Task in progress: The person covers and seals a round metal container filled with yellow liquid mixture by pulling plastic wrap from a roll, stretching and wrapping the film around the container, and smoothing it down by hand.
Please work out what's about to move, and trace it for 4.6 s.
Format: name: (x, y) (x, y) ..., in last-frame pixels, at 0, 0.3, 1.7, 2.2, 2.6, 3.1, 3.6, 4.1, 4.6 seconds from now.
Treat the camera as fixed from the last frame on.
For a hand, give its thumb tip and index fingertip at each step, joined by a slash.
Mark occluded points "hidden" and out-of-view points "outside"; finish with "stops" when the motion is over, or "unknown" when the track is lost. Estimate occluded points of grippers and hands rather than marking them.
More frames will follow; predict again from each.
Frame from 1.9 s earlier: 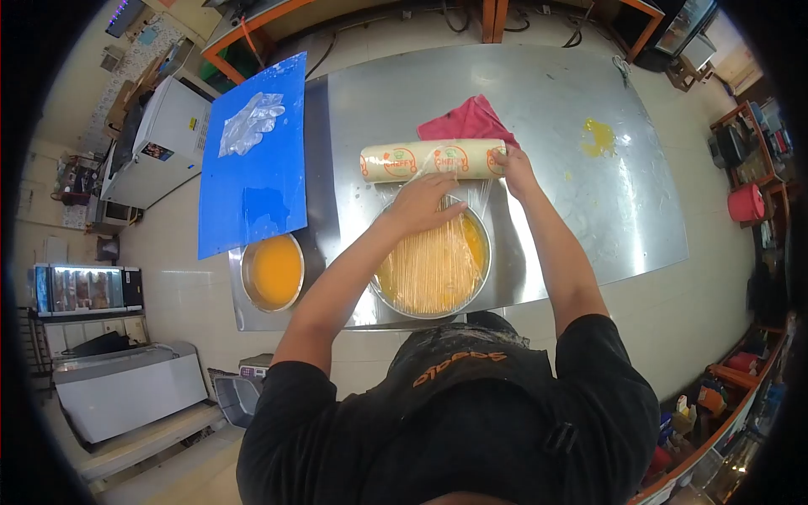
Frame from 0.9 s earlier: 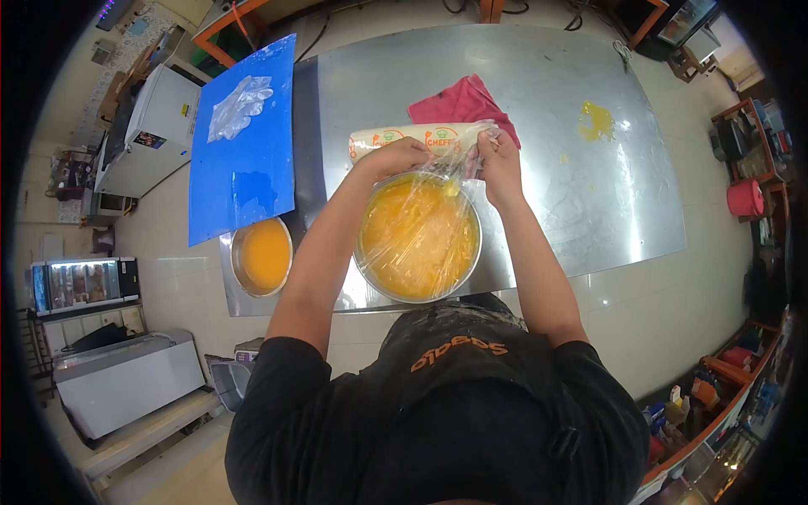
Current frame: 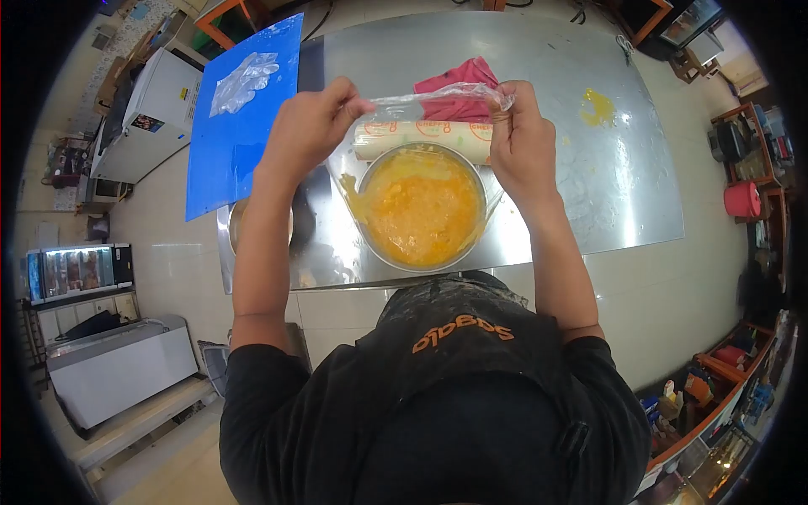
Cheffy plastic wrap roll: (424, 138) (424, 138) (424, 138) (424, 138) (424, 138) (424, 138) (424, 138) (436, 127) (430, 108)
left hand: (373, 107)/(344, 109) (338, 184)/(327, 184) (385, 137)/(376, 136) (381, 173)/(385, 169) (372, 188)/(374, 194) (349, 192)/(341, 190) (366, 130)/(366, 138) (387, 112)/(366, 109) (370, 83)/(368, 89)
right hand: (490, 95)/(498, 98) (504, 122)/(500, 128) (474, 133)/(480, 137) (467, 173)/(467, 177) (467, 181)/(468, 182) (489, 177)/(490, 178) (495, 145)/(475, 144) (469, 139)/(445, 154) (468, 139)/(445, 156)

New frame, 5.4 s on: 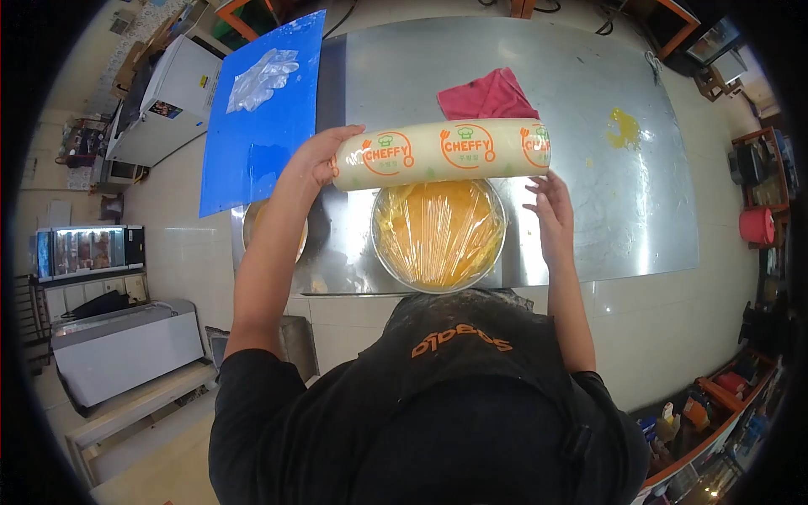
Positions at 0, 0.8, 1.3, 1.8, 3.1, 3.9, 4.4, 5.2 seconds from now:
Cheffy plastic wrap roll: (442, 151) (439, 164) (434, 312) (423, 326) (432, 277) stops
left hand: (361, 126)/(372, 137) (311, 138)/(303, 117) (336, 293)/(324, 257) (363, 288)/(351, 273) (391, 182)/(380, 189) (376, 152)/(378, 161) (377, 170)/(384, 180) (372, 177)/(371, 193)
right hand: (534, 193)/(532, 175) (589, 149)/(555, 156) (558, 302)/(529, 302) (510, 313)/(497, 318) (503, 193)/(499, 205) (521, 170)/(518, 179) (520, 181)/(507, 200) (515, 206)/(502, 222)

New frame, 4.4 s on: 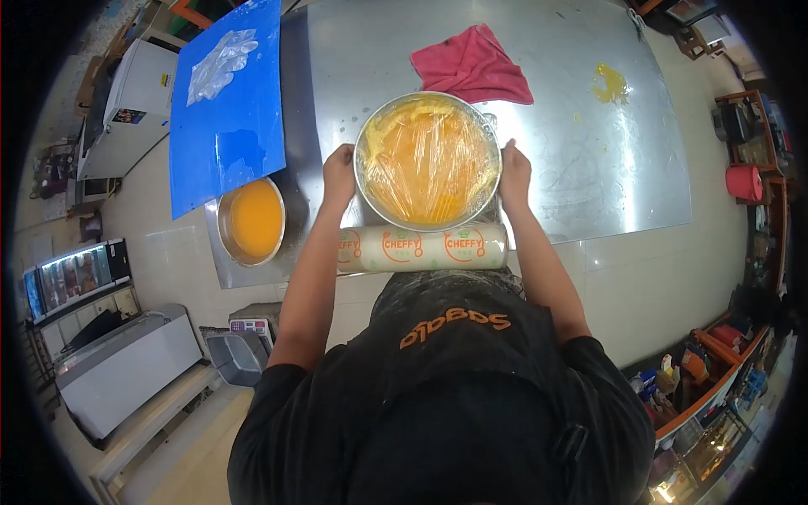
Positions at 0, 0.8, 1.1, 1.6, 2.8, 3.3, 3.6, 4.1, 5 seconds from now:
large round metal container of yellow mixture: (427, 160) (427, 160) (427, 160) (426, 159) (427, 129) (423, 128) (423, 128) (423, 128) (429, 109)
left hand: (353, 140)/(361, 150) (347, 148)/(349, 166) (356, 149)/(352, 144) (347, 157)/(357, 132) (353, 97)/(370, 89) (308, 118)/(318, 111) (324, 161)/(318, 144) (384, 164)/(351, 157) (364, 140)/(352, 121)
right hand: (509, 139)/(496, 160) (506, 167)/(493, 184) (495, 164)/(493, 162) (496, 160)/(494, 132) (501, 104)/(482, 92) (538, 129)/(521, 117) (544, 142)/(529, 127) (483, 63)/(454, 67) (487, 51)/(455, 58)

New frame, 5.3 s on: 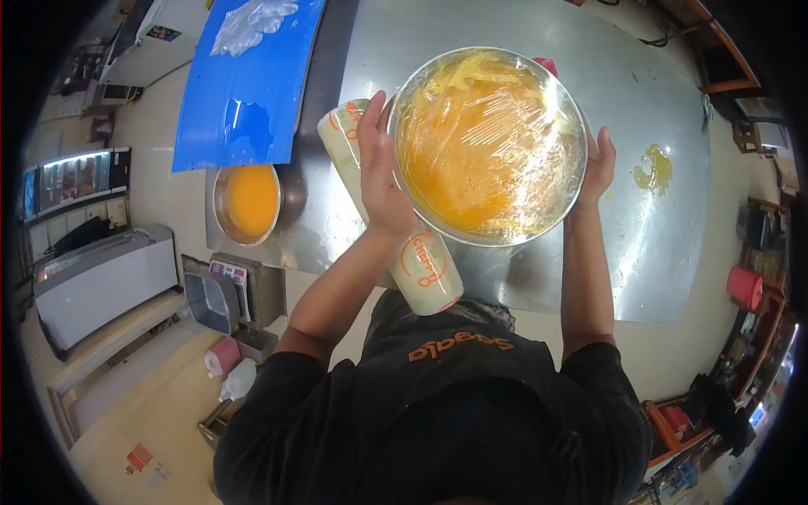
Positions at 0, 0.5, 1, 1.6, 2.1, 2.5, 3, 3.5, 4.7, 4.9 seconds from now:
large round metal container of yellow mixture: (487, 146) (508, 197) (500, 227) (493, 228) (488, 237) (488, 237) (488, 237) (488, 237) (497, 240) (498, 237)
Cheffy plastic wrap roll: (388, 208) (388, 208) (388, 208) (388, 208) (406, 181) (414, 181) (399, 155) (473, 180) stops
left hand: (379, 134)/(387, 97) (441, 131)/(463, 109) (491, 138)/(516, 140) (432, 104)/(450, 94) (349, 218)/(354, 220) (350, 186)/(368, 179) (346, 166)/(357, 157) (353, 208)/(336, 205) (412, 233)/(438, 208) (414, 227)/(435, 201)
right hand: (607, 128)/(560, 104) (596, 243)/(578, 198) (538, 297)/(551, 258) (530, 309)/(554, 266) (556, 296)/(574, 271) (549, 158)/(518, 155) (544, 167)/(524, 171) (568, 177)/(540, 175) (572, 218)/(545, 201) (571, 225)/(547, 203)

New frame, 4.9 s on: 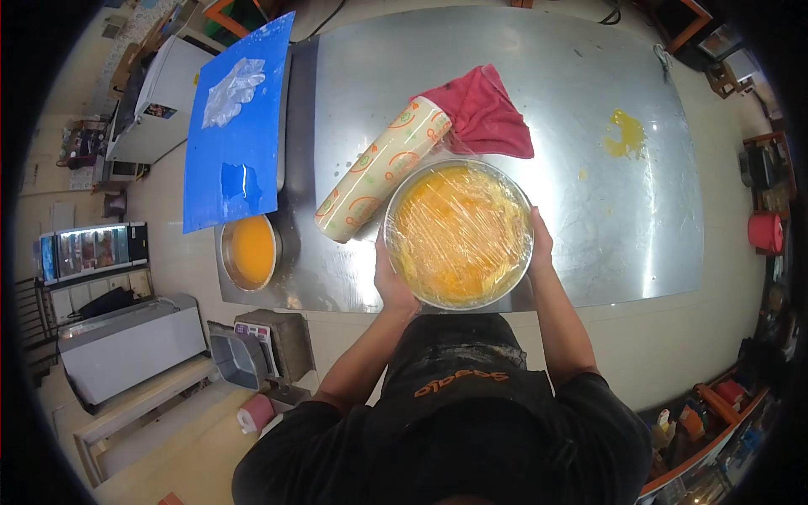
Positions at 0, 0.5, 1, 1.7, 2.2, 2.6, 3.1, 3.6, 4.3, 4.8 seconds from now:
large round metal container of yellow mixture: (458, 234) (451, 312) outside (305, 135) (312, 120) (322, 125) (316, 163) (339, 249) (313, 246) (313, 246)
Cheffy plastic wrap roll: (383, 168) (383, 168) (383, 168) (383, 168) (383, 168) (383, 168) (383, 168) (383, 168) (383, 168) (494, 220)
left hand: (378, 241)/(396, 216) (335, 260)/(378, 228) (205, 236)/(304, 196) (242, 93)/(287, 81) (281, 96)/(312, 90) (294, 110)/(316, 103) (298, 146)/(318, 134) (312, 225)/(325, 202) (366, 290)/(372, 296) (475, 286)/(483, 286)
right hand: (534, 206)/(509, 195) (602, 269)/(550, 236) (663, 353)/(587, 283) (440, 125)/(410, 98) (406, 119)/(406, 102) (417, 119)/(408, 114) (427, 127)/(409, 132) (440, 155)/(420, 165) (465, 187)/(456, 174) (510, 141)/(517, 133)

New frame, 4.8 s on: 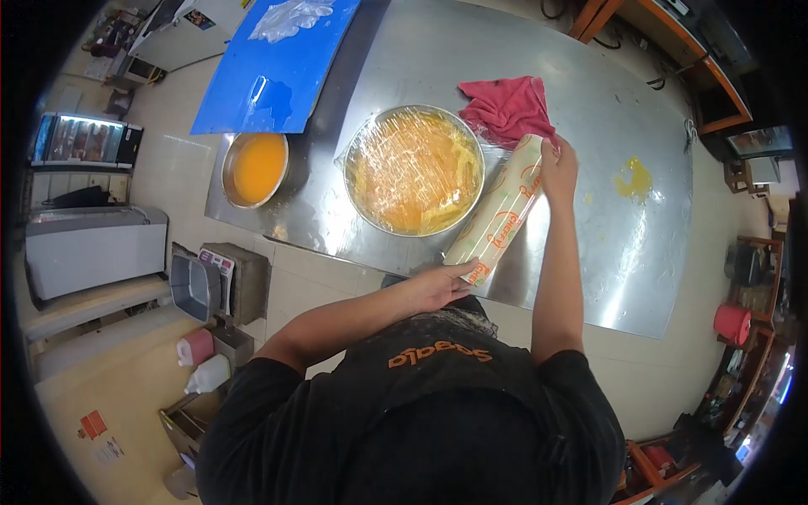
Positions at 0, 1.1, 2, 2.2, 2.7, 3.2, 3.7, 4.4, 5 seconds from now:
Cheffy plastic wrap roll: (501, 211) (439, 189) (398, 70) (399, 78) (402, 100) stops
left hand: (474, 260)/(477, 266) (322, 279)/(319, 251) (322, 97)/(297, 86) (333, 108)/(323, 100) (345, 128)/(340, 112) (346, 128)/(338, 112) (336, 136)/(325, 125) (360, 131)/(373, 112) (346, 159)/(345, 160)
right hand: (544, 143)/(551, 140) (620, 182)/(591, 160) (482, 60)/(476, 53) (477, 74)/(472, 67) (494, 83)/(496, 78) (496, 137)/(466, 120) (495, 147)/(468, 135) (487, 170)/(475, 146) (503, 149)/(492, 134)

